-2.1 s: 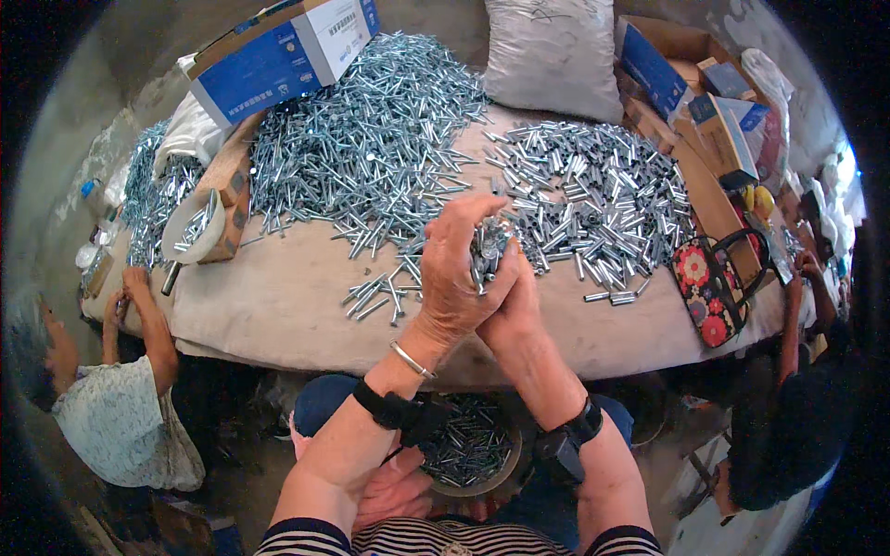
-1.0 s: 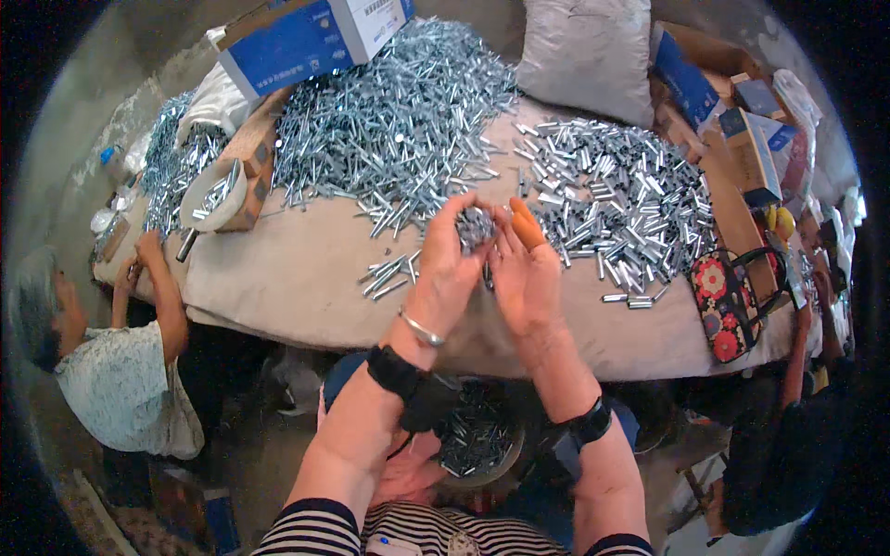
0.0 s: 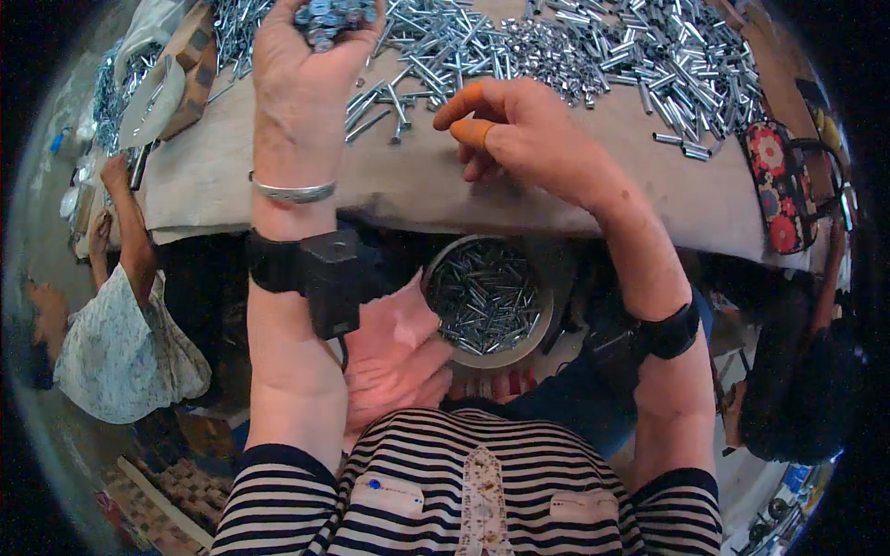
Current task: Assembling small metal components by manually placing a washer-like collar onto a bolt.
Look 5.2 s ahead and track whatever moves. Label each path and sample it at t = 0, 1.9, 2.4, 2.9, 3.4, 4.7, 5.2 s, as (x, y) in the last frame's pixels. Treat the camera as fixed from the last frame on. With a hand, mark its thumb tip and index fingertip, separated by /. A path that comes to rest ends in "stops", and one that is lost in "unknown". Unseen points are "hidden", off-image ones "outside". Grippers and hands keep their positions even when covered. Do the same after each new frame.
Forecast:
bunch of steel bolts: (334, 19) (430, 56) (483, 34) (465, 35) (512, 62) (492, 66) (504, 87)
left hand: outside (446, 57)/outside (513, 43)/outside outside (530, 66)/(494, 59) (505, 24)/(521, 32) (527, 62)/(550, 65)
right hand: (455, 131)/(444, 128) (489, 15)/(412, 26) (537, 19)/(486, 8) (523, 28)/(523, 7) (510, 48)/(529, 36) (565, 48)/(553, 18) (551, 46)/(553, 38)

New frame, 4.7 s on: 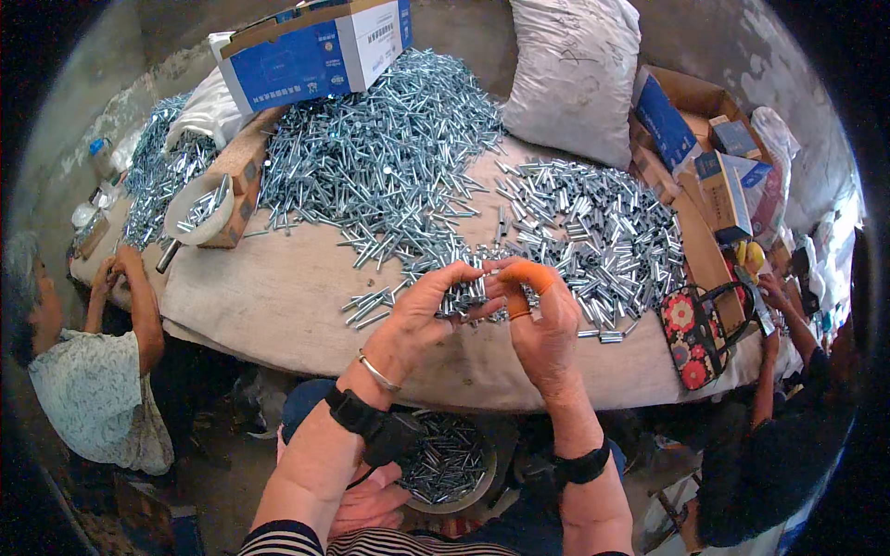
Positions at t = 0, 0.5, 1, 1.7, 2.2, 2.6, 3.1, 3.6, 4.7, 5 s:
bunch of steel bolts: (466, 297) (471, 312) (479, 309) (480, 318) (468, 304) (481, 335) (482, 328) (478, 330) (458, 266) (473, 281)
left hand: (479, 268)/(488, 273) (488, 298)/(504, 295) (491, 293)/(514, 293) (491, 305)/(517, 303) (473, 286)/(496, 281) (500, 327)/(517, 323) (502, 323)/(516, 315) (505, 314)/(506, 315) (484, 273)/(479, 241) (486, 284)/(488, 252)
right hand: (513, 290)/(508, 273) (507, 281)/(510, 270) (527, 270)/(519, 257) (509, 289)/(501, 282) (504, 292)/(499, 273) (491, 295)/(487, 291) (527, 275)/(524, 261) (495, 286)/(504, 261) (513, 270)/(466, 277) (512, 272)/(472, 267)

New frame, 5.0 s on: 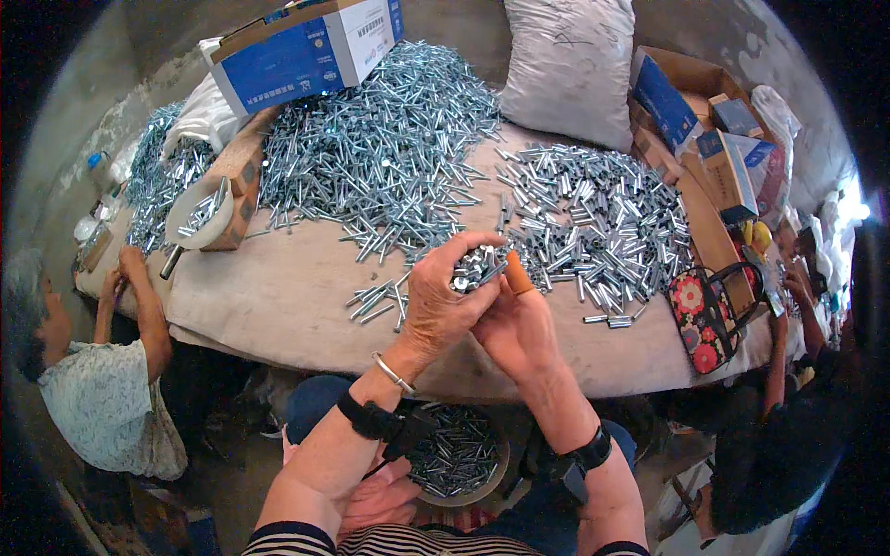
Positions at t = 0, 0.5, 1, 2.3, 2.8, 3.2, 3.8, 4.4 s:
bunch of steel bolts: (478, 268) (474, 261) (468, 268) (465, 277) (449, 270) (436, 264) (483, 306) (477, 279)
left hand: (492, 272)/(492, 238) (484, 266)/(475, 241) (495, 274)/(472, 245) (466, 251)/(482, 247) (439, 238)/(455, 231) (430, 231)/(441, 225) (502, 280)/(508, 287) (497, 284)/(490, 260)
right hand: (518, 258)/(477, 255) (509, 259)/(472, 257) (486, 285)/(482, 262) (516, 266)/(515, 241) (502, 274)/(502, 266) (478, 286)/(481, 279) (531, 268)/(522, 264) (522, 261)/(478, 260)

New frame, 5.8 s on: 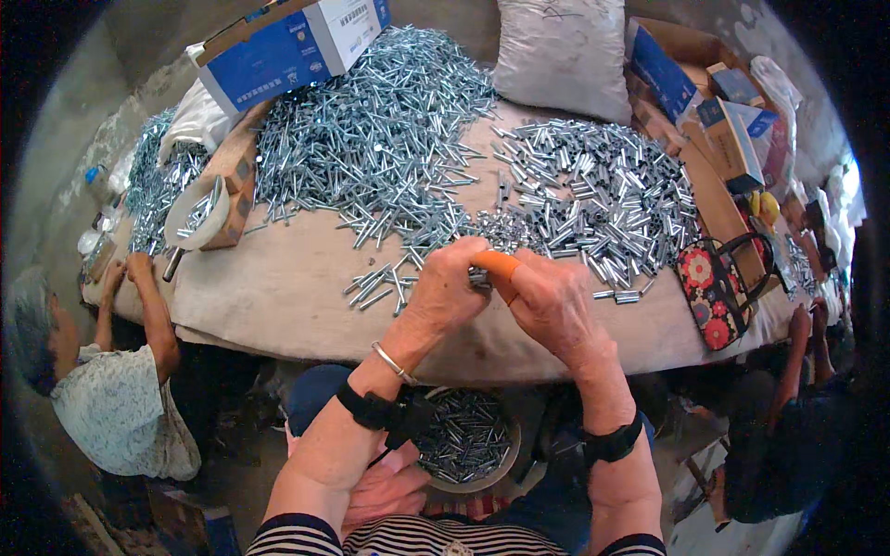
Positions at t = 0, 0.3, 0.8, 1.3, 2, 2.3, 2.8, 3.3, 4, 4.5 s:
bunch of steel bolts: (478, 272) (486, 270) (466, 277) (477, 277) (450, 267) (452, 267) (474, 275) (465, 274) (477, 285) (447, 270)
single steel bolt: hidden (527, 220) (503, 245) (527, 271) (525, 270) (524, 270) (523, 269) (517, 274) (508, 281) (487, 254)
shiny metal sleeve: hidden hidden hidden hidden (582, 253) (571, 251) (546, 251) (537, 262) (521, 280) (500, 252)
left hand: (484, 278)/(489, 255) (508, 287)/(512, 276) (477, 246)/(488, 250) (503, 273)/(506, 271) (481, 263)/(477, 257) (485, 267)/(481, 262) (506, 285)/(501, 277) (495, 282)/(490, 276) (505, 273)/(509, 279) (471, 252)/(473, 255)
right hand: (505, 278)/(492, 258) (542, 236)/(545, 215) (509, 258)/(507, 239) (527, 241)/(527, 240) (583, 260)/(591, 251) (577, 256)/(580, 239) (559, 251)/(553, 229) (556, 267)/(532, 251) (534, 266)/(524, 260) (540, 278)/(553, 276)

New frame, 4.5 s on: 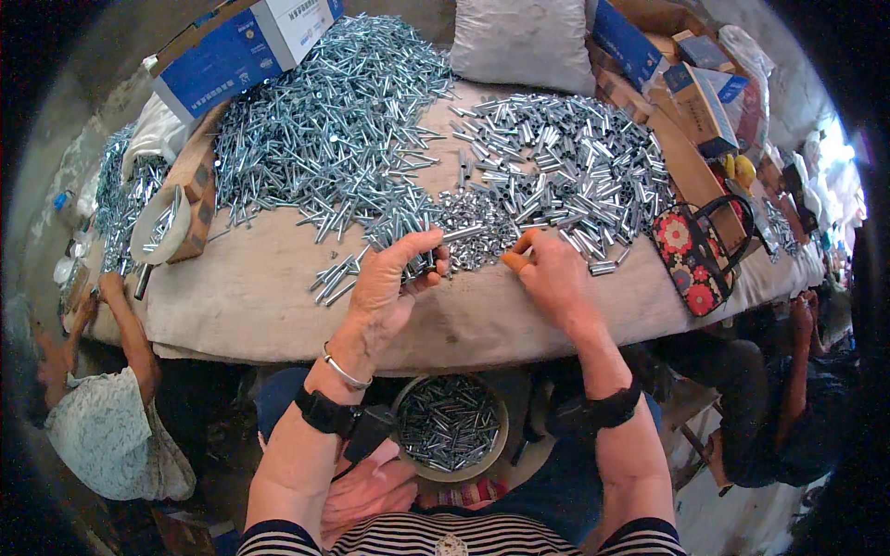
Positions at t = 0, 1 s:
right hand: (511, 256)/(524, 253) (497, 237)/(495, 223)

